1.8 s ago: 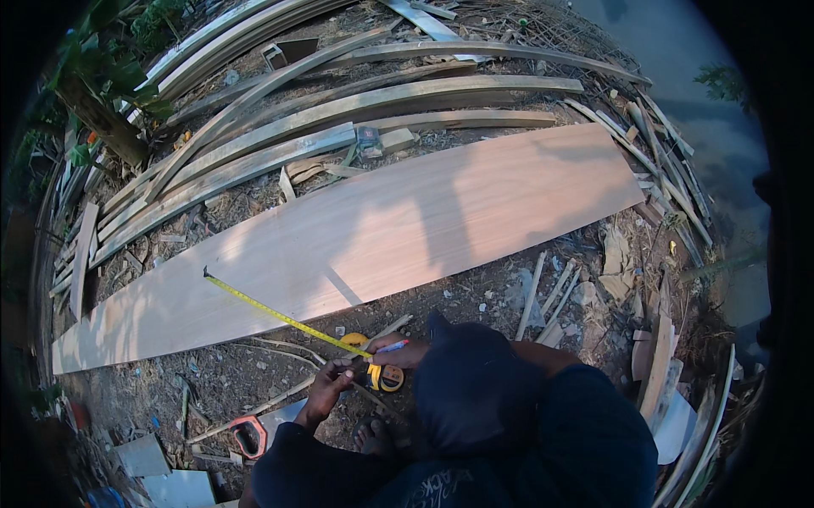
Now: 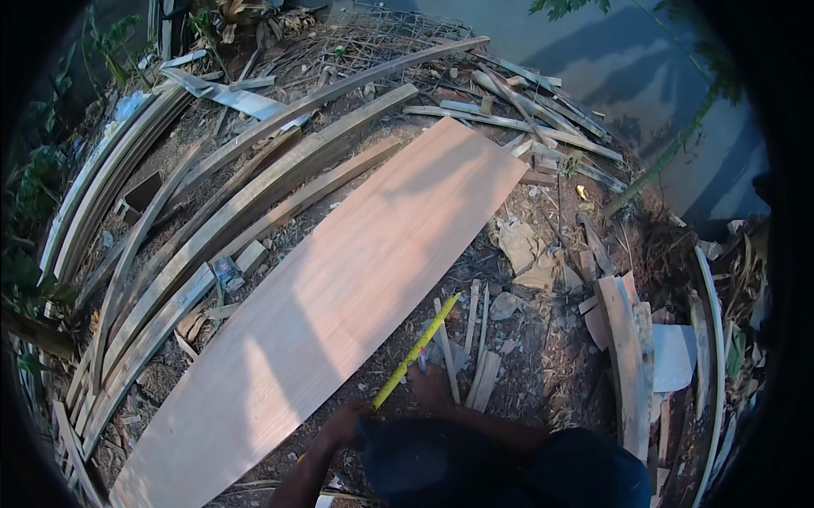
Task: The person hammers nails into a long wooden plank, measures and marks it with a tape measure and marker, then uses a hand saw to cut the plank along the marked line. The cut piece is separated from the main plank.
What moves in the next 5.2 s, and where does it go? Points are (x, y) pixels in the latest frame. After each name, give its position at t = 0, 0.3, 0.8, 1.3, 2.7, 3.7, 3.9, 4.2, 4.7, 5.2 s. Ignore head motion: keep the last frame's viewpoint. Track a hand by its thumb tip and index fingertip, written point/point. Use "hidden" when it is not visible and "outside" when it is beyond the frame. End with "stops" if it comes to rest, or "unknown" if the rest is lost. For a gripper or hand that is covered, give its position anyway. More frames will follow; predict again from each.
yellow and black tape measure: (307, 458) (302, 446) (330, 406) (328, 412) (336, 420) (275, 383) (255, 370) (254, 367) (259, 329) (263, 317)
red and white marker pen: (422, 361) (524, 212) (501, 217) (492, 222) (448, 302) (392, 212) (376, 200) (371, 198) (383, 234) (299, 228)
left hand: (370, 415)/(371, 416) (305, 422)/(305, 430) (339, 379)/(341, 390) (334, 383)/(334, 393) (334, 393)/(328, 402) (277, 354)/(277, 370) (257, 340)/(259, 357) (257, 334)/(253, 350) (256, 303)/(250, 316) (251, 300)/(250, 306)
right hand: (413, 359)/(414, 374) (513, 217)/(511, 228) (486, 216)/(488, 225) (479, 221)/(480, 234) (433, 295)/(429, 308) (379, 216)/(381, 225) (365, 208)/(367, 216) (361, 205)/(364, 213) (379, 215)/(371, 242) (286, 246)/(285, 245)

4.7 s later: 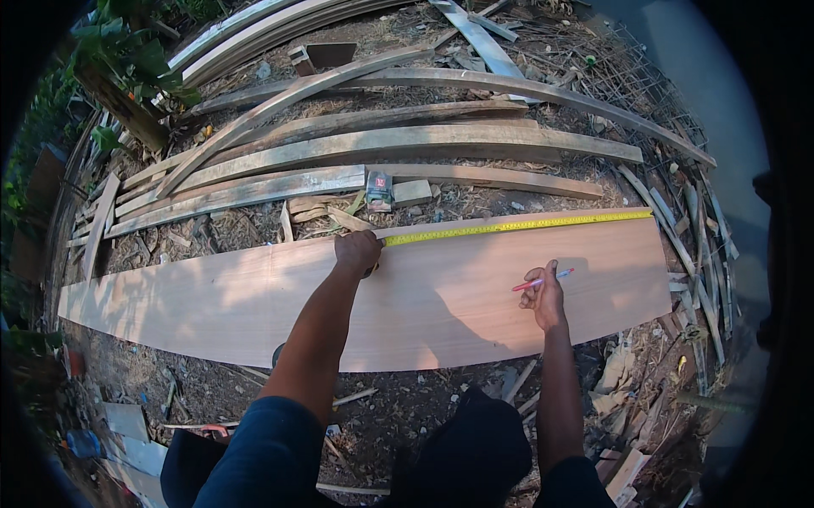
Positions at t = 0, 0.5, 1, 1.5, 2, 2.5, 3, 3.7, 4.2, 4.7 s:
yellow and black tape measure: (369, 264) (379, 255) (378, 256) (378, 257) (377, 259) (376, 259) (374, 257) (384, 387) (369, 384) (215, 374)
red and white marker pen: (542, 279) (477, 211) (458, 211) (455, 213) (455, 214) (454, 214) (474, 261) (534, 318) (512, 359) (468, 321)
left hand: (385, 241)/(368, 246) (379, 232)/(374, 235) (380, 235)/(374, 236) (380, 237)/(373, 238) (379, 237)/(374, 239) (380, 236)/(373, 237) (382, 238)/(373, 242) (408, 369)/(404, 370) (382, 372)/(364, 349) (208, 358)/(204, 365)
right hand: (551, 262)/(526, 276) (452, 216)/(452, 213) (437, 222)/(439, 222) (436, 224)/(439, 223) (437, 226)/(441, 225) (435, 225)/(440, 225) (452, 253)/(447, 250) (516, 296)/(500, 286) (492, 345)/(486, 336) (431, 329)/(423, 312)

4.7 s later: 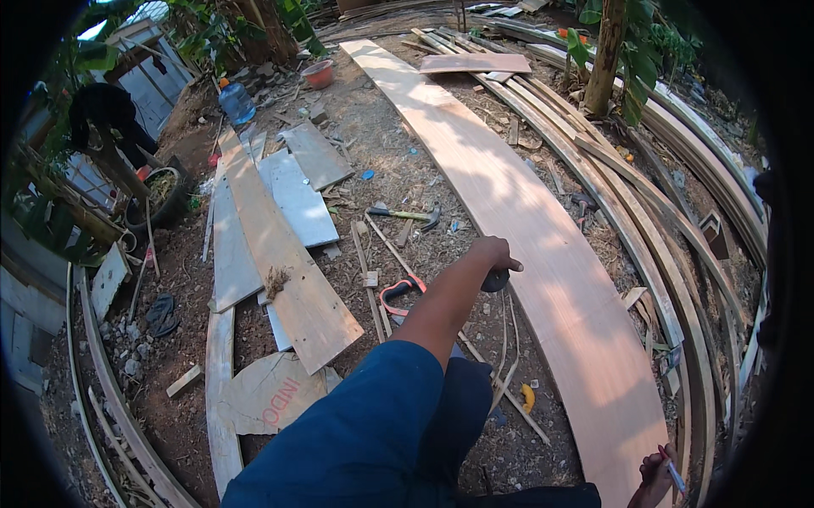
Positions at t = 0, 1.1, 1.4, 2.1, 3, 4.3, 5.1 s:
yellow and black tape measure: (495, 278) (462, 270) stops
red and white marker pen: (673, 471) (577, 470) outside (638, 478) (547, 489) stops
hand saw with orange handle: (410, 302) (431, 335) (433, 317) (654, 418) (573, 441) stops
left hand: (519, 272)/(496, 262) (401, 295)/(402, 287) (388, 258)/(396, 240) (605, 465)/(621, 474) (567, 447)/(593, 433) stops
right hand: (666, 458)/(661, 447) (563, 458)/(578, 437) (658, 492)/(646, 468) (641, 470)/(626, 456) (545, 484)/(533, 479) (550, 481)/(540, 476) (548, 479)/(539, 475)

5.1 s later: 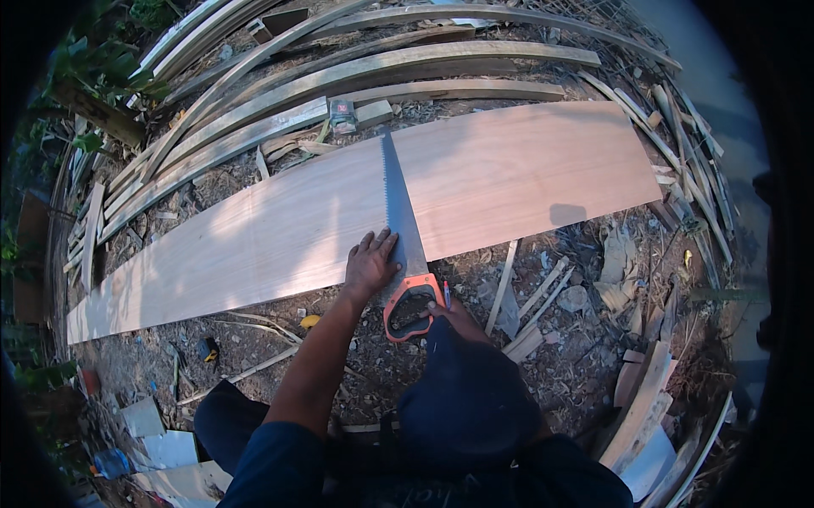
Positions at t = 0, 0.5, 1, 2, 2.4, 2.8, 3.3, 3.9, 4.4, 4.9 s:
red and white marker pen: (446, 296) (444, 298) (446, 296) (448, 294) (449, 295) (449, 295) (449, 296) (468, 194) (410, 132) (412, 134)
right hand: (432, 301)/(426, 308) (428, 302)/(423, 306) (429, 306)/(424, 309) (431, 303)/(425, 301) (432, 303)/(426, 303) (432, 302)/(427, 301) (433, 301)/(426, 307) (451, 186)/(453, 196) (403, 133)/(406, 130) (405, 136)/(409, 132)

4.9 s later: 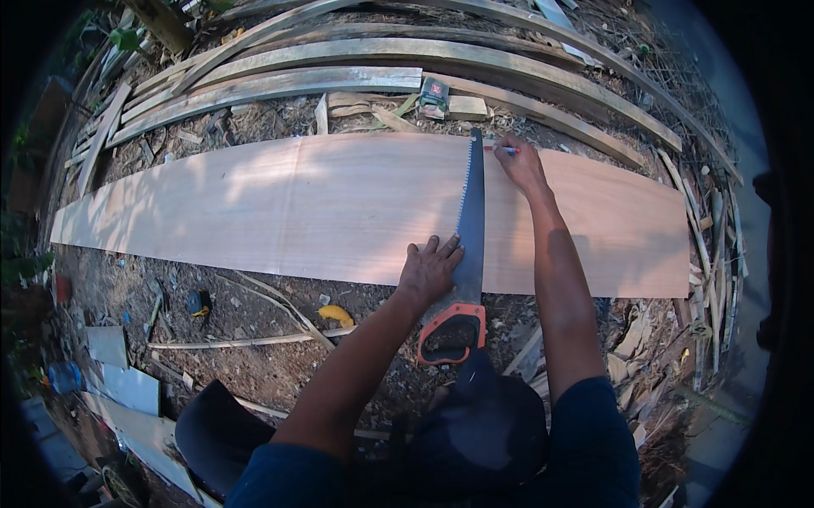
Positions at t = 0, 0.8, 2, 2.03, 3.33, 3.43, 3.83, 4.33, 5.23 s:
red and white marker pen: (502, 149) (503, 296) (494, 122) (496, 123) (527, 305) (515, 281) (229, 237) (224, 359) hidden
hand saw with orange handle: (467, 269) (468, 273) (460, 271) (460, 271) (470, 266) (464, 271) (464, 271) (464, 271) (557, 301)
left hand: (450, 287)/(459, 247) (451, 284)/(460, 245) (443, 294)/(452, 253) (443, 292)/(452, 252) (466, 274)/(472, 239) (478, 281)/(484, 231) (233, 280)/(240, 272) (225, 364)/(212, 359) (399, 207)/(392, 181)
right hand: (496, 148)/(499, 144) (497, 297)/(500, 290) (486, 127)/(492, 134) (487, 126)/(492, 131) (524, 307)/(526, 302) (511, 281)/(516, 278) (334, 285)/(340, 239) (494, 317)/(505, 306) (541, 369)/(563, 321)

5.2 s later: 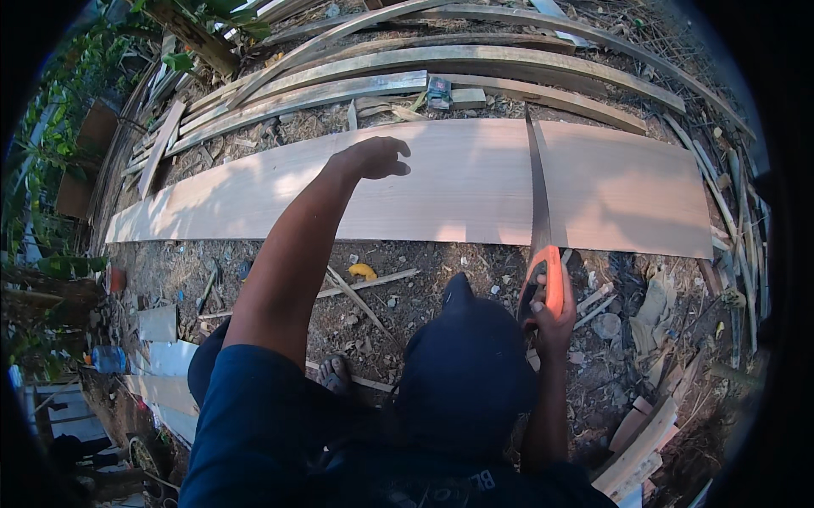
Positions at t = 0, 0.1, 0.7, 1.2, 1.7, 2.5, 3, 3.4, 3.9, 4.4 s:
hand saw with orange handle: (542, 232) (547, 228) (612, 217) (607, 322) (631, 268) (565, 170) (560, 180) (554, 184) (563, 236) (559, 184)
long wide plywood plank: (413, 183) (413, 183) (413, 183) (401, 198) (405, 192) (391, 175) (399, 180) (401, 186) (412, 193) (406, 196)
left hand: (405, 170)/(401, 154) (424, 171)/(419, 156) (385, 139)/(383, 128) (415, 134)/(398, 139) (414, 124)/(393, 131) (400, 109)/(371, 112) (406, 115)/(381, 124) (406, 124)/(390, 125) (433, 131)/(420, 127) (480, 121)/(464, 127)
right hand: (535, 300)/(559, 260) (540, 300)/(569, 255) (583, 286)/(615, 244) (591, 347)/(625, 333) (598, 334)/(639, 320) (520, 240)/(526, 208) (511, 239)/(520, 209) (512, 238)/(517, 212) (563, 320)/(589, 304) (585, 300)/(621, 281)

